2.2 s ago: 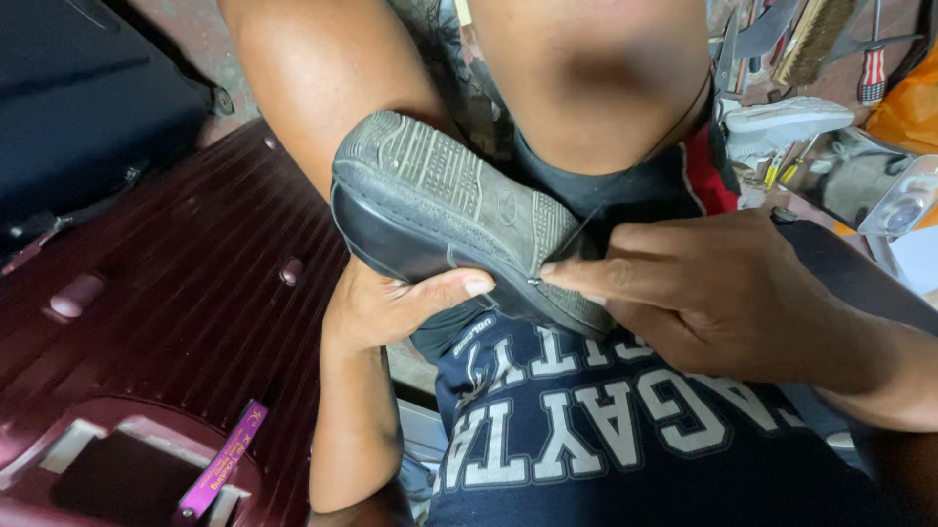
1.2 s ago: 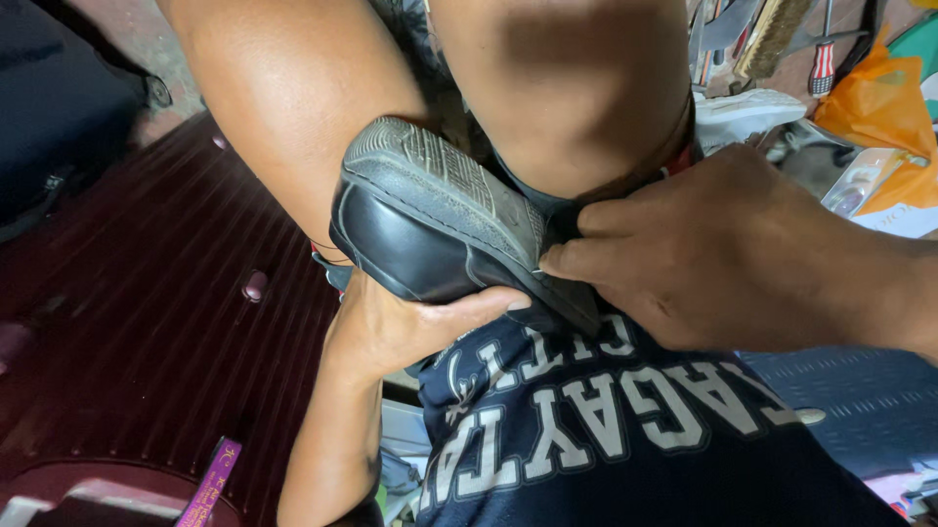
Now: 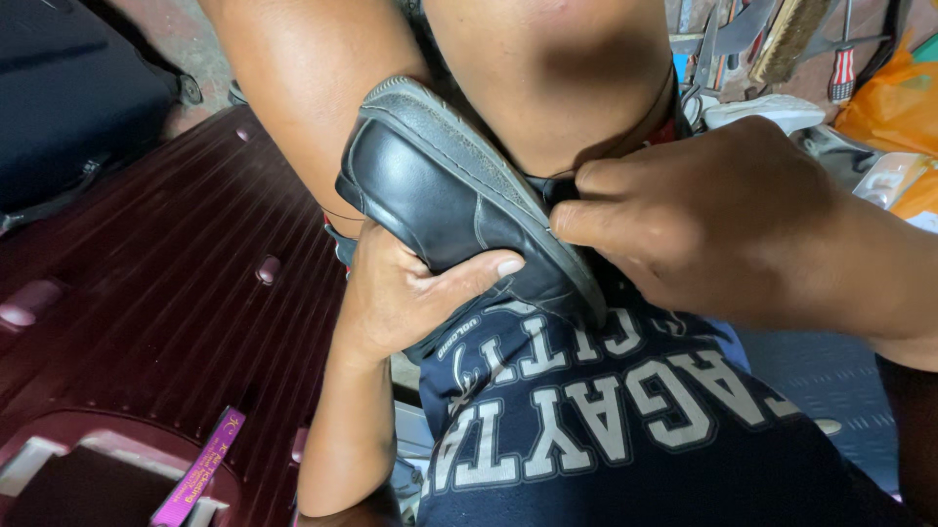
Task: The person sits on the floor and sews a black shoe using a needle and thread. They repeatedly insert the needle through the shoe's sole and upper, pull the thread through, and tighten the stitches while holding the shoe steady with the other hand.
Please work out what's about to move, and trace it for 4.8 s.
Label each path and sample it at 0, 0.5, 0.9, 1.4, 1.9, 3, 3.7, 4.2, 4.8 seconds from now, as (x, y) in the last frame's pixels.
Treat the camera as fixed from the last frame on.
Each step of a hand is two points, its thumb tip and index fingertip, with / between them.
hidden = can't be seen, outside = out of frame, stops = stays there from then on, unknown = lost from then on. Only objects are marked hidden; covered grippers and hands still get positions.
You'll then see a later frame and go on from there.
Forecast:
black leather shoe: (465, 201) (465, 200) (467, 189) (473, 185) (464, 199) (461, 199) (465, 188) (472, 165) (472, 165)
sewing awl with wooden handle: (557, 230) (556, 227) (566, 213) (627, 191) (615, 215) (562, 228) (596, 183) (625, 191) (667, 203)
black thread: hidden hidden (343, 214) (364, 254) (561, 163) (598, 142) (608, 131) (608, 132) (615, 109)
left hand: (516, 261)/(506, 231) (466, 260)/(455, 235) (293, 240)/(287, 222) (308, 286)/(320, 282) (428, 228)/(442, 227) (479, 235)/(466, 209) (461, 226)/(463, 201) (580, 244)/(572, 204) (541, 228)/(541, 200)
right hand: (620, 234)/(590, 223) (622, 231)/(590, 220) (580, 223)/(582, 206) (606, 212)/(582, 196) (597, 230)/(580, 214) (607, 242)/(616, 239) (624, 191)/(715, 172) (647, 201)/(749, 189) (623, 209)/(604, 156)

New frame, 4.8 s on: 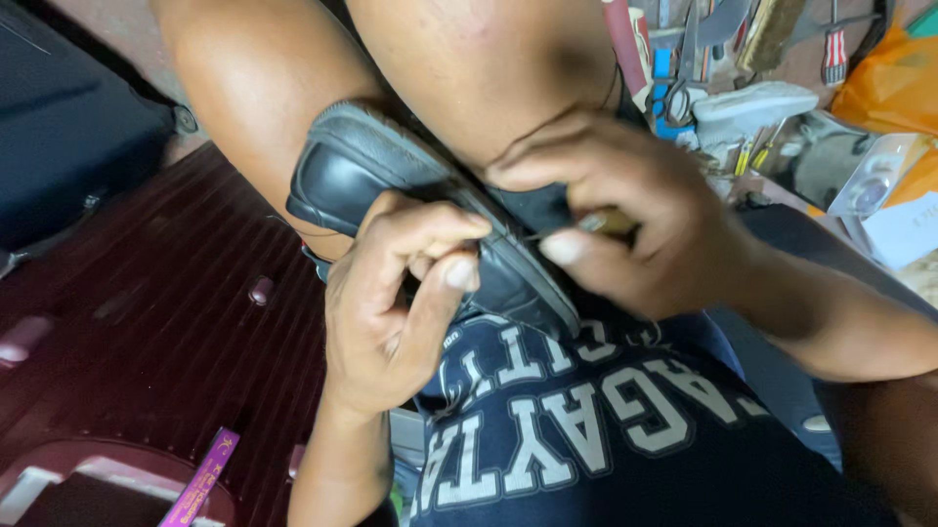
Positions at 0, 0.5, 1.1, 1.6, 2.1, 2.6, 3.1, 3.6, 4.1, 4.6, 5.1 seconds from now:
sewing awl with wooden handle: (589, 225) (633, 253) (636, 268) (565, 264) (581, 226) (595, 190) (577, 235) (566, 224) (578, 232) (539, 221) (658, 147)
black thread: (535, 139) (545, 260) (554, 281) (588, 118) (552, 150) (559, 144) (572, 126) (575, 115) (583, 113) (590, 116) (544, 202)
left hand: (470, 256)/(467, 230) (470, 279)/(491, 215) (436, 276)/(485, 241) (580, 328)/(526, 128) (579, 330)/(482, 105) (443, 278)/(440, 230) (376, 264)/(347, 289) (316, 223)/(295, 232) (403, 254)/(372, 267) (383, 249)/(343, 279) (389, 274)/(378, 273)
right hand: (550, 232)/(525, 185) (575, 292)/(576, 271) (643, 280)/(635, 258) (543, 271)/(544, 258) unknown

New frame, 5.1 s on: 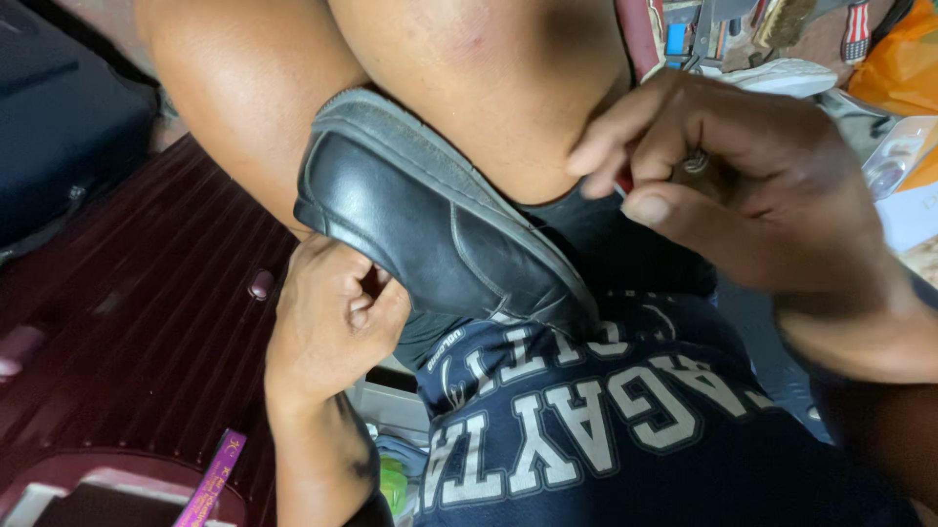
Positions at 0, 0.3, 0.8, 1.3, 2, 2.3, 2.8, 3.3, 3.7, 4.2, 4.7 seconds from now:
black leather shoe: (432, 212) (425, 215) (414, 217) (437, 224) (407, 247) (404, 248) (402, 232) (403, 213) (411, 225) stops
sewing awl with wooden handle: (692, 165) (609, 186) (562, 214) (596, 240) (497, 290) (496, 283) (518, 241) (498, 239) (508, 244) (567, 211) (576, 200)
black thread: (564, 217) (548, 148) (626, 90) (547, 211) (571, 147) (571, 147) (571, 147) (571, 147) (571, 147) (534, 154) (562, 125)
left hand: (396, 279)/(385, 279) (418, 263)/(418, 257) (425, 265)/(426, 251) (479, 256)/(447, 226) (429, 288)/(416, 229) (436, 284)/(421, 230) (486, 290)/(458, 231) (494, 275)/(453, 228) (486, 275)/(451, 231) (267, 264)/(254, 247) (362, 280)/(345, 282)
right hand: (616, 202)/(643, 202) (571, 215)/(585, 238) (502, 232)/(541, 249) (567, 192)/(553, 229) (566, 289)/(517, 282) (567, 293)/(510, 275) (589, 254)/(531, 237) (544, 250)/(530, 239) (537, 238)/(546, 236) (539, 219)/(527, 219) (546, 216)/(534, 214)

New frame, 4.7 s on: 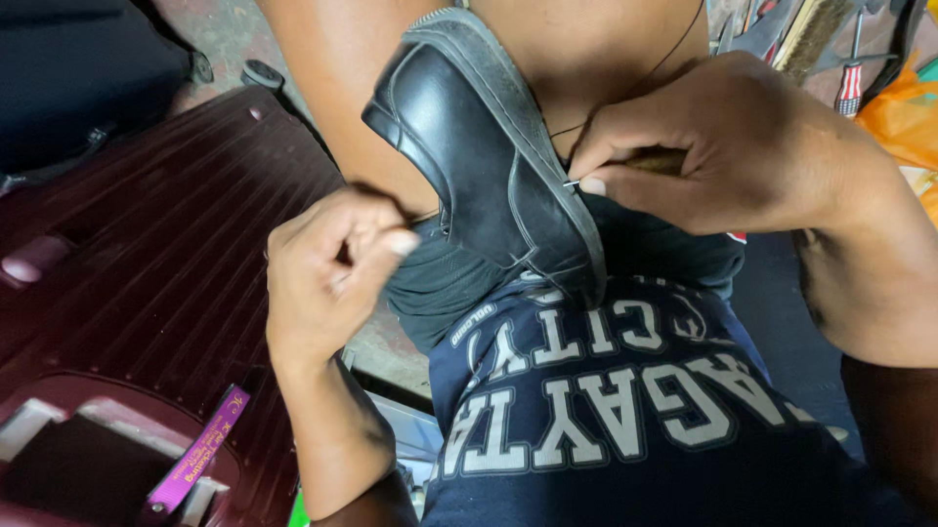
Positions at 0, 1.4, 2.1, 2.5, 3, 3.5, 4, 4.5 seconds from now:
sewing awl with wooden handle: (638, 164) (583, 195) (577, 198) (580, 194) (575, 198) (573, 199) (575, 191) (616, 160)
black thread: (645, 76) (630, 85) (617, 96) (617, 97) (624, 94) (622, 89) (620, 91) (628, 78)
left hand: (406, 231)/(389, 231) (490, 209)/(491, 176) (497, 206)/(497, 170) (485, 212)/(494, 173) (494, 202)/(496, 181) (500, 206)/(498, 184) (491, 207)/(488, 174) (464, 194)/(466, 185)
right hand: (605, 178)/(591, 177) (621, 200)/(616, 195) (617, 202)/(625, 201) (610, 220)/(663, 196) (665, 218)/(603, 185) (620, 201)/(630, 206) (631, 212)/(610, 195) (648, 176)/(756, 147)

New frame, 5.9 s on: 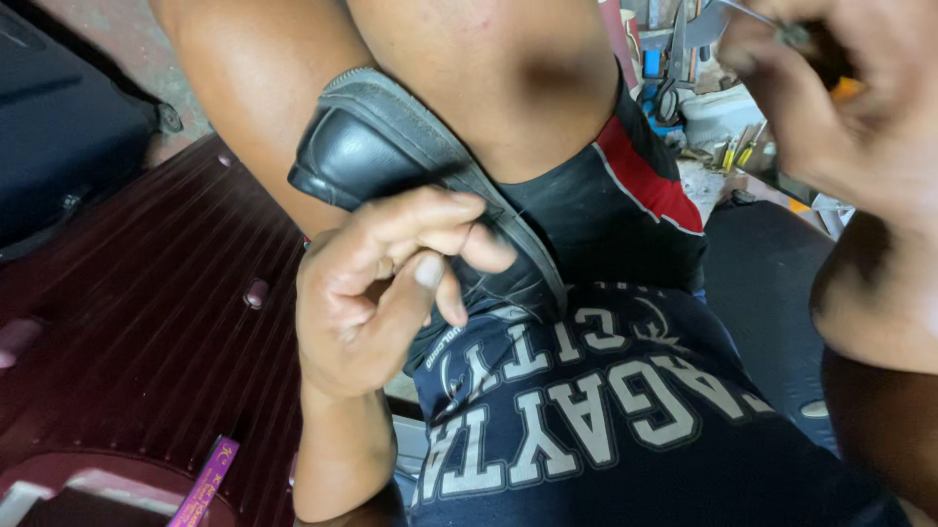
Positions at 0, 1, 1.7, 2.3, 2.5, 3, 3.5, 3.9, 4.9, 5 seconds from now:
black leather shoe: (418, 173) (397, 177) (421, 193) (411, 195) (417, 194) (425, 200) (424, 201) (424, 206) (436, 186) (435, 184)
sewing awl with wooden handle: (794, 35) hidden (628, 200) (564, 226) (572, 221) (588, 209) (604, 196) (649, 142) (557, 151) (564, 149)
black thread: (586, 161) (539, 86) (557, 117) (293, 244) (319, 228) (569, 154) (540, 199) (589, 69) (543, 148) (555, 141)
left hand: (449, 250)/(464, 196) (571, 302)/(469, 103) (358, 255)/(352, 239) (147, 228)/(179, 290) (251, 226)/(266, 251) (382, 254)/(367, 266) (389, 254)/(371, 271) (415, 246)/(417, 237) (426, 260)/(386, 253) (448, 258)/(396, 247)
right hand: (721, 119)/(726, 122) (777, 94)/(773, 44) (595, 260)/(584, 160) (496, 266)/(500, 183) (507, 271)/(508, 176) (560, 266)/(537, 146) (572, 214)/(596, 199) (611, 164)/(621, 200) (578, 158)/(557, 197) (583, 167)/(564, 199)

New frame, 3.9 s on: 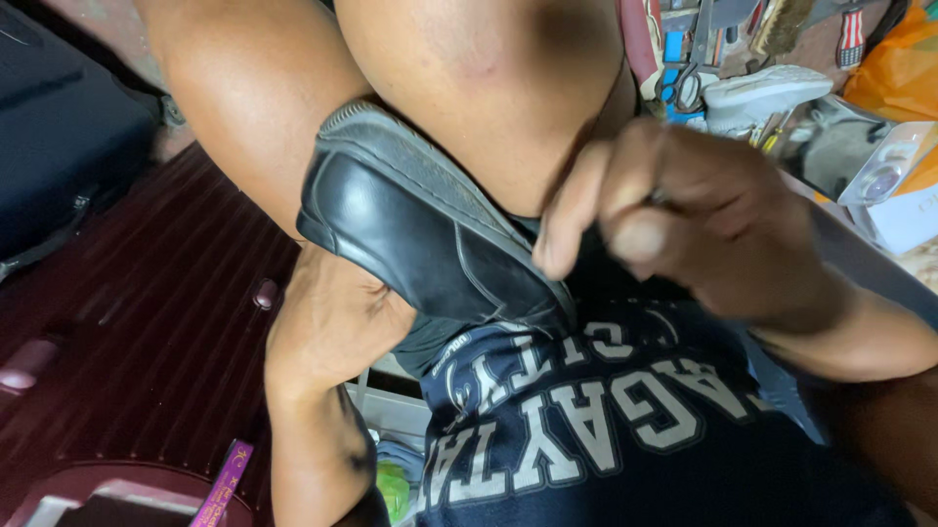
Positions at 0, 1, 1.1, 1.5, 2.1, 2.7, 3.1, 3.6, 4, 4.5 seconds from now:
black leather shoe: (429, 222) (441, 205) (440, 205) (387, 202) (403, 239) (408, 234) (419, 222) (416, 230) (416, 230) (432, 209)
sewing awl with wooden handle: (655, 196) (563, 184) (570, 180) (709, 163) (469, 285) (479, 277) (500, 241) (492, 246) (501, 237) (513, 224)
black thread: (594, 132) (548, 187) (560, 176) (547, 183) (547, 183) (547, 183) (547, 183) (547, 183) (547, 183) (271, 299)
left hand: (421, 265)/(423, 255) (432, 287)/(392, 274) (453, 284)/(402, 269) (425, 273)/(414, 256) (404, 301)/(400, 270) (420, 292)/(416, 268) (451, 273)/(446, 254) (456, 281)/(448, 264) (453, 277)/(441, 271) (256, 267)/(255, 274)
right hand: (615, 222)/(626, 247) (583, 193)/(562, 228) (589, 200)/(569, 228) (652, 191)/(631, 141) (529, 289)/(483, 278) (544, 286)/(494, 269) (563, 263)/(520, 238) (558, 266)/(507, 240) (509, 269)/(499, 248) (535, 226)/(531, 222)

